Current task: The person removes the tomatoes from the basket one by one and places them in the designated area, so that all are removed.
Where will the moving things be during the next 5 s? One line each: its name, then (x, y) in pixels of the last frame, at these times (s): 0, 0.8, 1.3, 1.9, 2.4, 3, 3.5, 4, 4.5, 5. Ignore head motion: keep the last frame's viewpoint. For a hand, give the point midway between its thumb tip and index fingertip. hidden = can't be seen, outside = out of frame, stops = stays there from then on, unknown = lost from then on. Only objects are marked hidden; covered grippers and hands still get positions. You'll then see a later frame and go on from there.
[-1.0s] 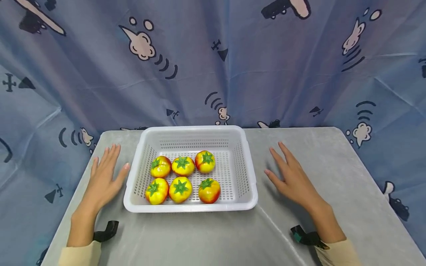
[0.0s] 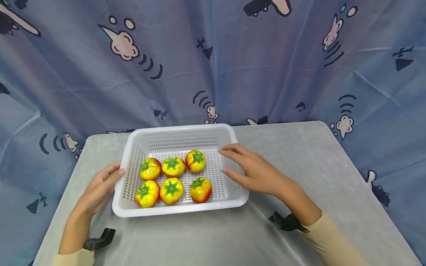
yellow-red tomato: (201, 190) (201, 190) (201, 190) (199, 193) (198, 193) (199, 191) (196, 188) (197, 185) (203, 175) (212, 165)
right hand: (228, 162) (209, 178) (201, 184) (199, 196) (203, 198) (204, 196) (199, 192) (200, 187) (207, 177) (215, 168)

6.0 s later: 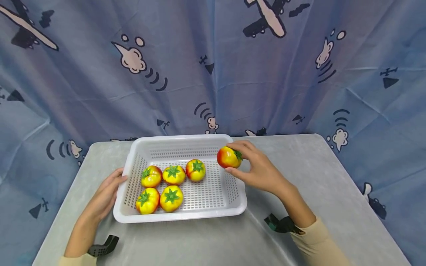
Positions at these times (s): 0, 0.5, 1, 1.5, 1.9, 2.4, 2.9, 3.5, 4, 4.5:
yellow-red tomato: (229, 157) (246, 157) (253, 156) (255, 158) (254, 159) (254, 162) (253, 162) (255, 160) (253, 158) (253, 157)
right hand: (233, 159) (251, 158) (258, 156) (258, 158) (257, 158) (257, 159) (258, 159) (261, 158) stops

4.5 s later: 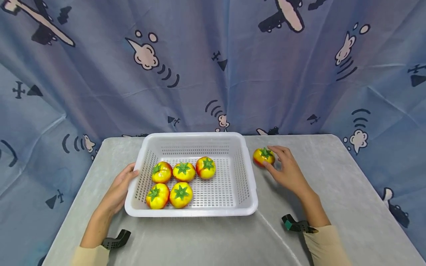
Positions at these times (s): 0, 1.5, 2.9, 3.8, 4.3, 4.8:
right hand: (272, 156) (224, 165) (186, 187) (183, 199) stops

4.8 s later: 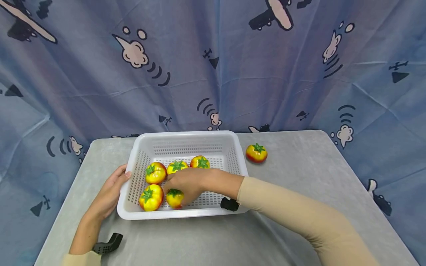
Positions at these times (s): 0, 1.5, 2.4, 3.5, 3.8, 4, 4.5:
yellow-red tomato: (176, 197) (208, 170) (242, 165) (272, 152) (276, 151) (280, 152) (281, 154)
right hand: (180, 199) (212, 173) (247, 166) (275, 152) (279, 151) (282, 152) (286, 152)

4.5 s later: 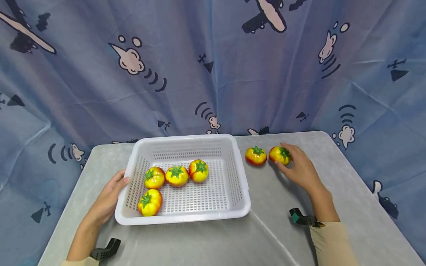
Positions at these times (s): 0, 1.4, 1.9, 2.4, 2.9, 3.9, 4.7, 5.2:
right hand: (285, 154) (283, 155) (283, 154) (279, 152) (265, 148) (237, 160) (212, 167) (194, 173)

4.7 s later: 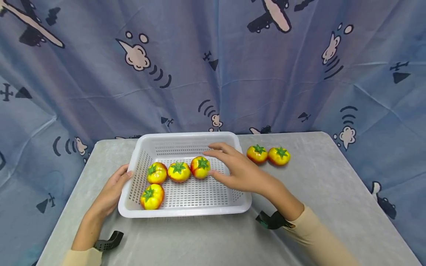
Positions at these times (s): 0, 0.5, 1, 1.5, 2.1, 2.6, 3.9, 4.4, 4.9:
yellow-red tomato: (152, 197) (152, 197) (152, 197) (152, 197) (152, 197) (151, 199) (154, 195) (167, 187) (185, 178)
right hand: (214, 164) (196, 169) (179, 175) (166, 180) (155, 193) (154, 199) (159, 198) (171, 188) (188, 181)

